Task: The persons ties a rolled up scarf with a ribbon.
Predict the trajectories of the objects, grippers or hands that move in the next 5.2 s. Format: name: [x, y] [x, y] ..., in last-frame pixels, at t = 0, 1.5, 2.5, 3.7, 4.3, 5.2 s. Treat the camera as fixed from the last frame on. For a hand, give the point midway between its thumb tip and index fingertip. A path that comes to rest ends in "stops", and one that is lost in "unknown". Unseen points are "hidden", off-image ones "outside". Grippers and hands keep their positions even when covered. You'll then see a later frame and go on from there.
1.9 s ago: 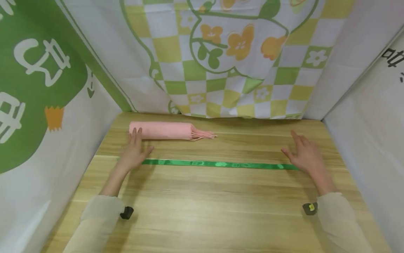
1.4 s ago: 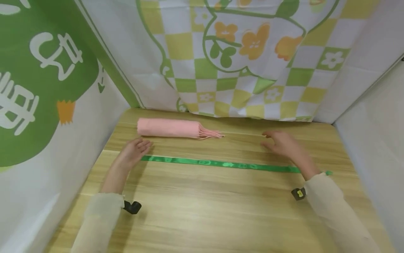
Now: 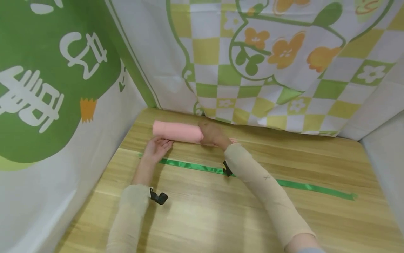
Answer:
rolled pink scarf: [181, 133] [175, 130] [197, 136] [243, 167] [246, 174] [244, 174]
green ribbon: [221, 171] [221, 171] [221, 171] [221, 171] [221, 171] [243, 175]
left hand: [160, 136] [158, 125] [174, 119] [238, 138] [240, 147] [220, 168]
right hand: [194, 134] [199, 136] [212, 167] [228, 207] [230, 210] [259, 175]

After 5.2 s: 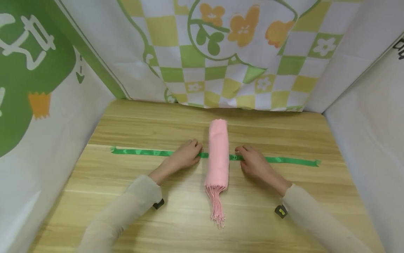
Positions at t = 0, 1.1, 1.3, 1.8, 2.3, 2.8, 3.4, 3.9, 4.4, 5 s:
green ribbon: [205, 155] [207, 153] [207, 154] [208, 154] [200, 146] [206, 151] [208, 151] [211, 148] [214, 147] [222, 140]
left hand: [195, 154] [191, 146] [191, 148] [195, 150] [201, 145] [199, 144] [202, 139] [209, 135] [212, 135] [215, 138]
right hand: [232, 156] [239, 143] [242, 145] [231, 144] [224, 144] [229, 142] [229, 137] [226, 134] [220, 133] [217, 132]

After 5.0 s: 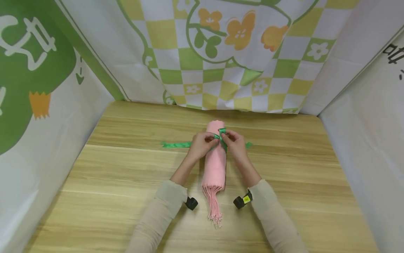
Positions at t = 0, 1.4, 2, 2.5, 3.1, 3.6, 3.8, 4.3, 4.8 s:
left hand: [213, 139] [214, 140] [213, 138] [212, 137] [210, 137] [208, 137] [204, 135] [181, 132] [163, 137]
right hand: [215, 133] [212, 134] [216, 138] [217, 135] [215, 136] [219, 133] [225, 132] [243, 131] [260, 137]

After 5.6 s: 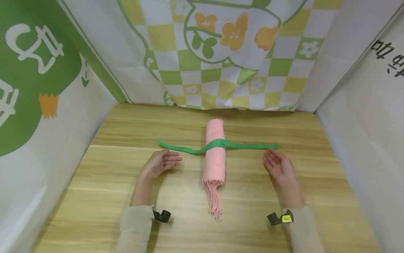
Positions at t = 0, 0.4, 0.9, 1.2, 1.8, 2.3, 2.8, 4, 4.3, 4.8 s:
left hand: [171, 151] [199, 152] [196, 142] [194, 140] [195, 137] [201, 134] [205, 135] [212, 138] [213, 139] [211, 135]

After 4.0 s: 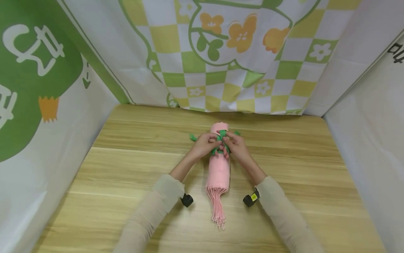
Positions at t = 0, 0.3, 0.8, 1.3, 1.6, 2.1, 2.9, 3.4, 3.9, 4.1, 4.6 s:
right hand: [215, 135] [214, 136] [215, 137] [217, 137] [221, 134] [220, 135] [219, 146] [220, 143] [218, 139] [219, 138] [224, 140]

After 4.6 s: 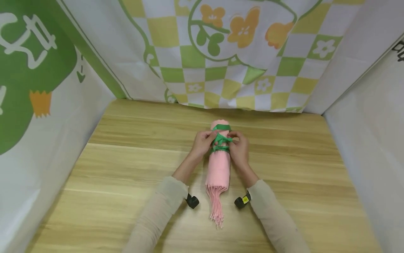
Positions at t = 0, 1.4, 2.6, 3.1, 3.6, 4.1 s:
left hand: [213, 135] [214, 133] [210, 136] [209, 139] [205, 140] [186, 139]
right hand: [223, 138] [220, 133] [229, 131] [234, 134] [229, 138] [242, 139]

